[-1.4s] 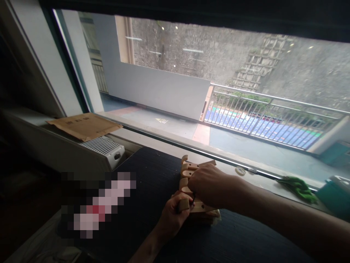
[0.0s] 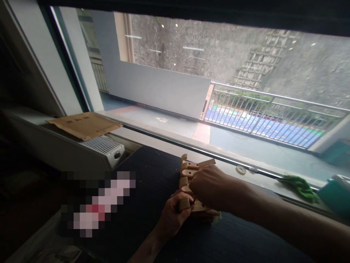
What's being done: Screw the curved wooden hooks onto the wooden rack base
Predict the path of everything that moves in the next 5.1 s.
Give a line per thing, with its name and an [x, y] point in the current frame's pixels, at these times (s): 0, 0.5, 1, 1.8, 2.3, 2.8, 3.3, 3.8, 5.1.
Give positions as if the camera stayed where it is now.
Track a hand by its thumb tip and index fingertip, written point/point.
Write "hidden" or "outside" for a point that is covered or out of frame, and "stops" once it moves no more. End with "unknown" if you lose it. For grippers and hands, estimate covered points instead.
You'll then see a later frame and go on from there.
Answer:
right hand: [195, 193]/[201, 196] [196, 194]/[200, 198] [196, 192]/[200, 193] [199, 191]/[198, 194] [199, 192]/[198, 194] [201, 190]/[201, 193] [199, 189]/[203, 193] [201, 188]/[205, 194] [202, 196]/[199, 196]

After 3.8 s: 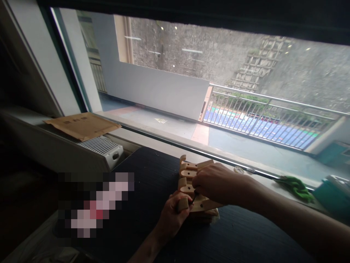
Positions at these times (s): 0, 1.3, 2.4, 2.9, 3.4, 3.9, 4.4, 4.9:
right hand: [200, 188]/[204, 193] [201, 195]/[198, 196] [203, 193]/[201, 196] [201, 193]/[199, 195] [199, 192]/[200, 194] [202, 192]/[200, 196] stops

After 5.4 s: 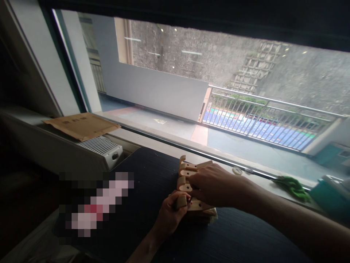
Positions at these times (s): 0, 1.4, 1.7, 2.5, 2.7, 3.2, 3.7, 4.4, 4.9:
right hand: [191, 191]/[197, 191] [193, 197]/[195, 199] [199, 194]/[200, 196] [189, 192]/[196, 190] [195, 190]/[198, 190] [200, 190]/[204, 193] [197, 193]/[197, 197] [191, 193]/[197, 196] [192, 193]/[198, 196]

